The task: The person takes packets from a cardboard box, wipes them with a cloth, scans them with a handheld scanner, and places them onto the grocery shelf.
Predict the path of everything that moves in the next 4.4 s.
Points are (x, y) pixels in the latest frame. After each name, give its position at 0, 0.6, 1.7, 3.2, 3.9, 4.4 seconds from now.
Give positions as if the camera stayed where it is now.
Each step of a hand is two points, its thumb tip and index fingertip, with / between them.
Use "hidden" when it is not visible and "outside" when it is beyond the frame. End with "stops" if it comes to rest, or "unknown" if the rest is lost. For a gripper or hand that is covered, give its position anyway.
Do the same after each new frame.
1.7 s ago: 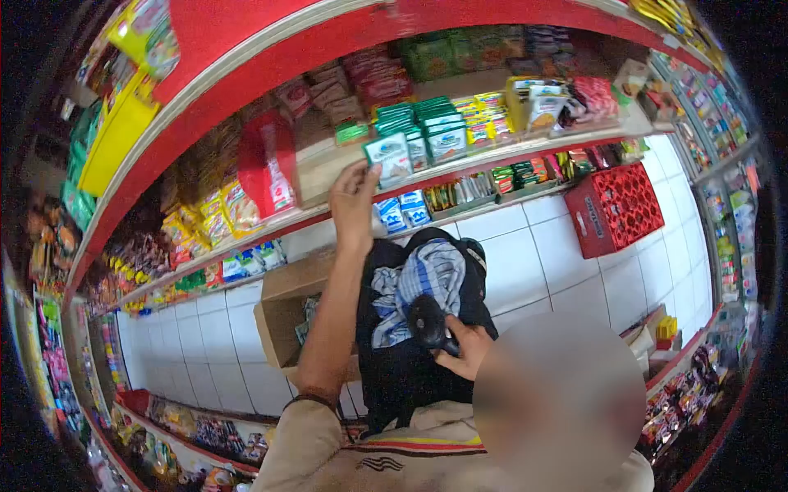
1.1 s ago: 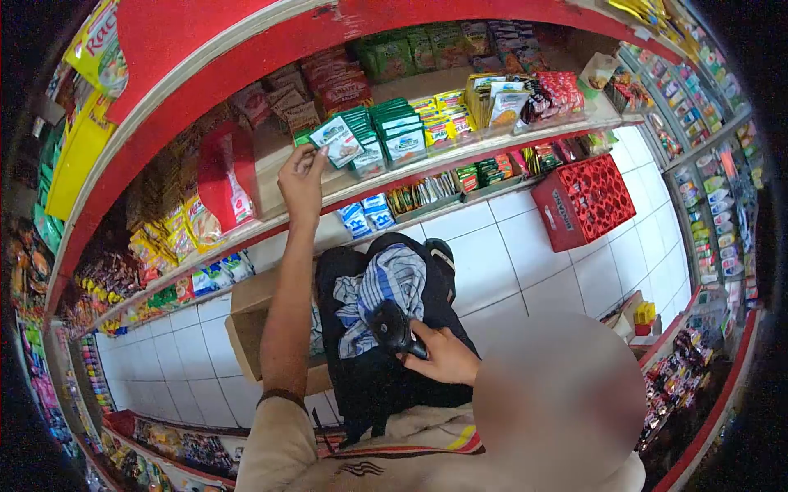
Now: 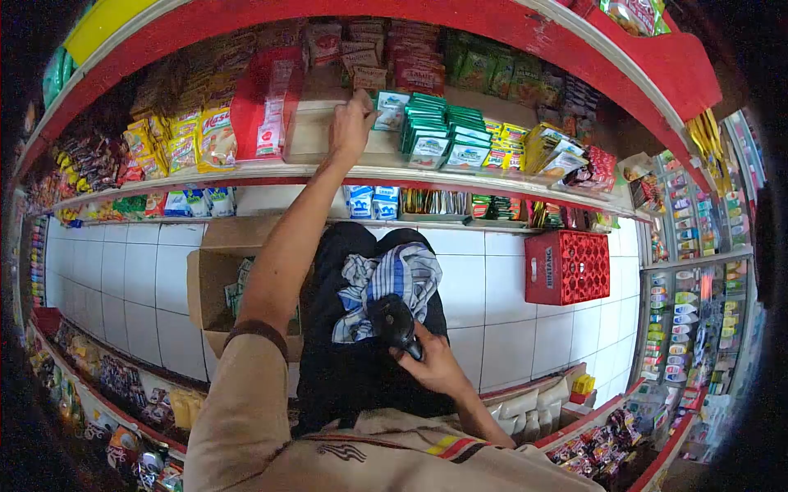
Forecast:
black handheld barcode scanner: (394, 323) (394, 323) (394, 322) (377, 387) hidden hidden
left hand: (376, 112)/(366, 107) (392, 141)/(383, 135) (400, 111)/(394, 119) (254, 267)/(263, 264) (295, 293)/(297, 298) (274, 293)/(272, 297)
right hand: (394, 353)/(405, 326) (394, 354)/(408, 326) (393, 353)/(404, 323) (396, 400)/(385, 366) (389, 323)/(387, 281) (400, 323)/(390, 281)

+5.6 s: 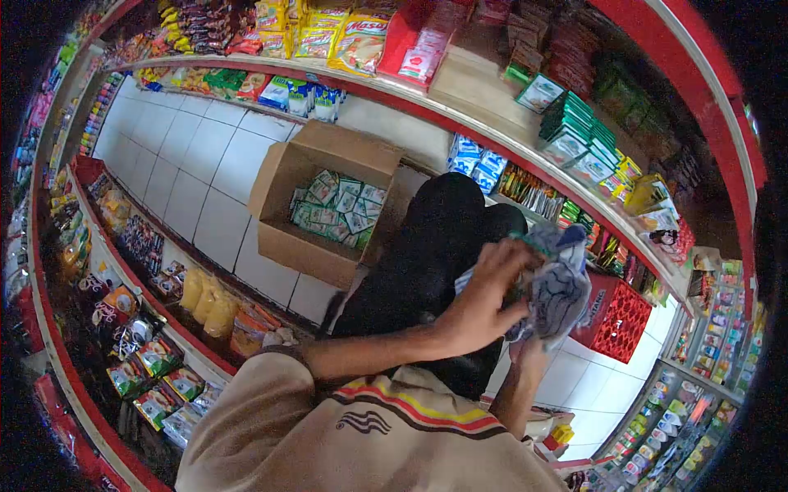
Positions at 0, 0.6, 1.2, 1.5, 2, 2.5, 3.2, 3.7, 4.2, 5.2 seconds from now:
blue and white striped cloth: (550, 285) (496, 266) (480, 247) (471, 245) (440, 277) (487, 255) (467, 263) (476, 251) (471, 246) (479, 250)
green and white seasoning packet: (532, 250) hidden hidden hidden (480, 214) (481, 232) (505, 217) (518, 230) (503, 234) (468, 243)
left hand: (522, 305)/(532, 269) (479, 230)/(525, 232) (459, 234)/(483, 210) (465, 234)/(490, 212) (444, 192)/(489, 187) (444, 223)/(490, 228) (476, 243)/(490, 223) (435, 217)/(482, 228) (452, 230)/(493, 227) (440, 233)/(467, 209)
right hand: (542, 300)/(548, 274) (473, 320)/(505, 261) (476, 272)/(491, 225) (474, 272)/(488, 231) (457, 302)/(467, 263) (487, 280)/(507, 239) (466, 303)/(487, 263) (478, 286)/(496, 245) (483, 270)/(516, 219) (482, 265)/(497, 236)

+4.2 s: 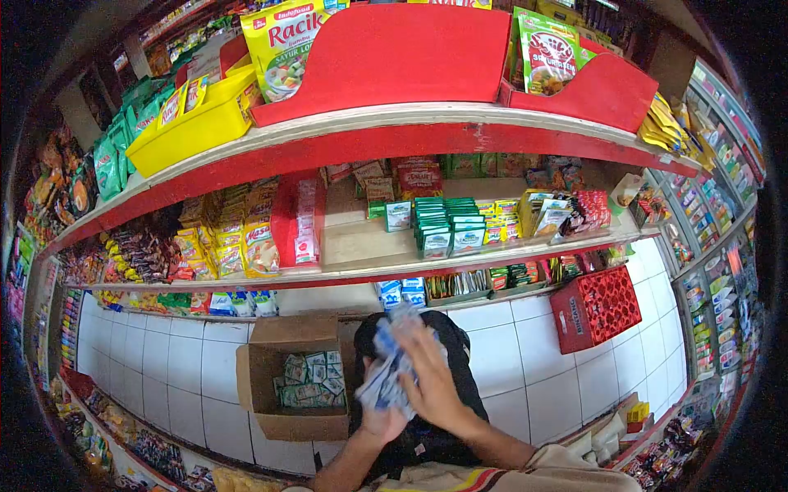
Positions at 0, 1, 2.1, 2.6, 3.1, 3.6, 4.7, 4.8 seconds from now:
black handheld barcode scanner: hidden hidden (436, 386) (438, 377) (435, 371) (431, 369) (424, 373) (424, 373)
blue and white striped cloth: (394, 364) (419, 359) (410, 374) stops
green and white seasoning packet: (402, 345) (377, 365) (375, 305) (375, 312) (381, 217) (396, 216) stops
left hand: (368, 363)/(399, 344) (356, 370)/(373, 343) (346, 310)/(379, 285) (353, 321)/(380, 295) (375, 229)/(366, 222) (389, 225)/(377, 225) stops
right hand: (402, 376)/(396, 334) (416, 370)/(414, 345) (430, 422)/(439, 382) (432, 410)/(442, 378) (434, 397)/(444, 377) (432, 392)/(443, 372) (427, 397)/(438, 374) (428, 397)/(439, 375)

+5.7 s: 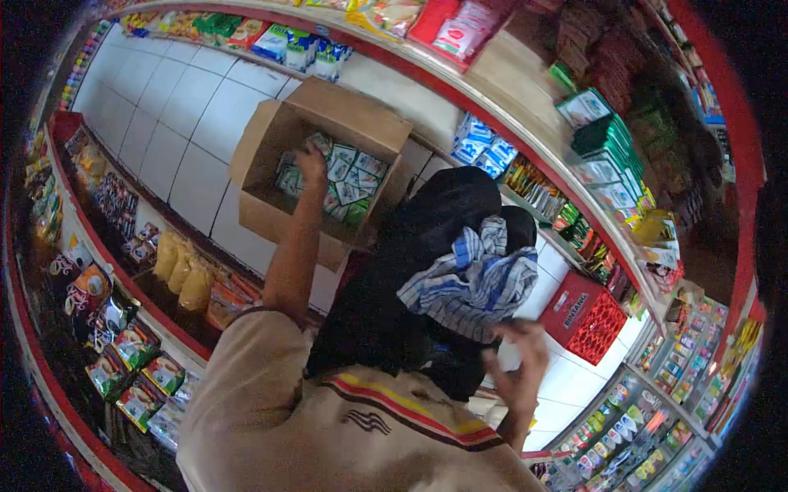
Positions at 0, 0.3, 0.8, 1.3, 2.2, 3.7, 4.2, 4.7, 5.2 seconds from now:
blue and white striped cloth: (474, 280) (468, 276) (477, 273) (519, 265) (516, 291) (519, 259) (569, 252) (559, 273) (524, 280)
green and white seasoning packet: hidden hidden hidden (369, 175) (522, 229) hidden (503, 277) (508, 302) (562, 251)
left hand: (313, 145)/(303, 140) (354, 201)/(348, 198) (364, 189)/(361, 189) (360, 161)/(365, 161) (501, 287)/(502, 237) (520, 223)/(538, 197) (503, 262)/(511, 255) (537, 276)/(551, 265) (554, 245)/(580, 234)
right hand: (476, 356)/(493, 324) (469, 307)/(493, 250) (498, 298)/(505, 255) (538, 288)/(552, 261) (527, 318)/(562, 293) (469, 303)/(525, 250) (562, 275)/(587, 247) (535, 314)/(587, 268) (494, 318)/(557, 276)

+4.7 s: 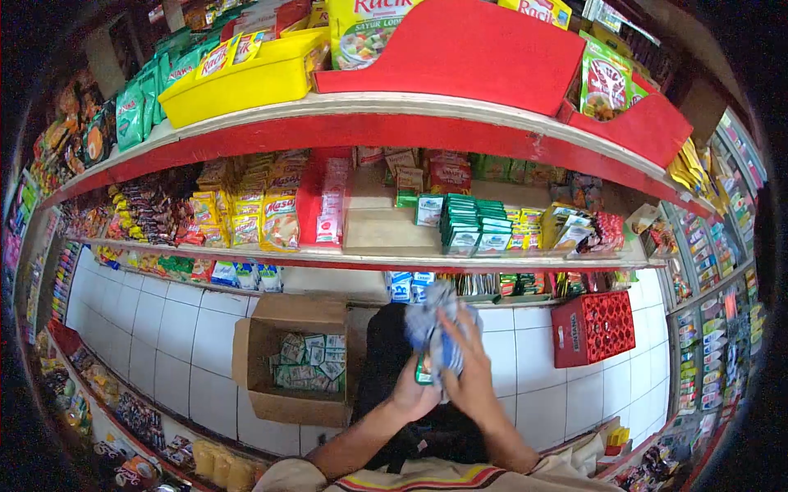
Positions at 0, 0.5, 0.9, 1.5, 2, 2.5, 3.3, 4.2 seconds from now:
black handheld barcode scanner: hidden hidden hidden hidden hidden hidden (407, 431) (435, 385)
blue and white striped cloth: (437, 330) (411, 349) (415, 344) (408, 352) (412, 345) (410, 356) (433, 366) (433, 366)
green and white seasoning packet: (425, 368) (427, 317) (404, 362) hidden hidden hidden (353, 338) (376, 329)
left hand: (423, 341)/(447, 328) (408, 318)/(440, 298) (400, 336)/(433, 317) (411, 353)/(428, 326) (414, 349)/(433, 330) (389, 357)/(415, 341) (320, 321)/(343, 297) (341, 311)/(382, 289)
right hand: (447, 363)/(442, 314) (422, 382)/(418, 333) (429, 374)/(425, 326) (425, 373)/(419, 322) (429, 353)/(428, 304) (432, 360)/(428, 322) (434, 417)/(435, 378) (427, 417)/(430, 389)

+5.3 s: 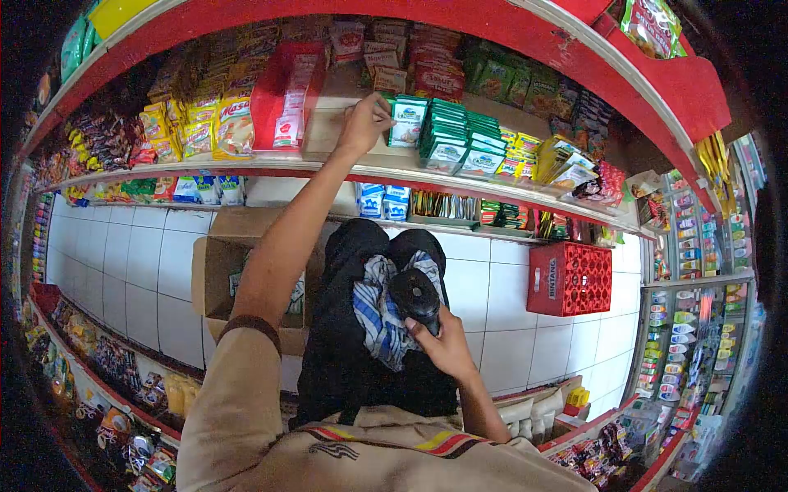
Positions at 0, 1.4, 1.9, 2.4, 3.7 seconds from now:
blue and white striped cloth: (388, 307) (388, 307) (390, 294) (398, 295) (401, 293)
left hand: (397, 121)/(388, 109) (275, 273)/(271, 276) (315, 275)/(314, 274) (323, 274)/(324, 273) (292, 261)/(288, 259)
right hand: (408, 323)/(416, 301) (389, 390)/(374, 358) (398, 319)/(395, 279) (408, 314)/(404, 284) (407, 315)/(408, 282)

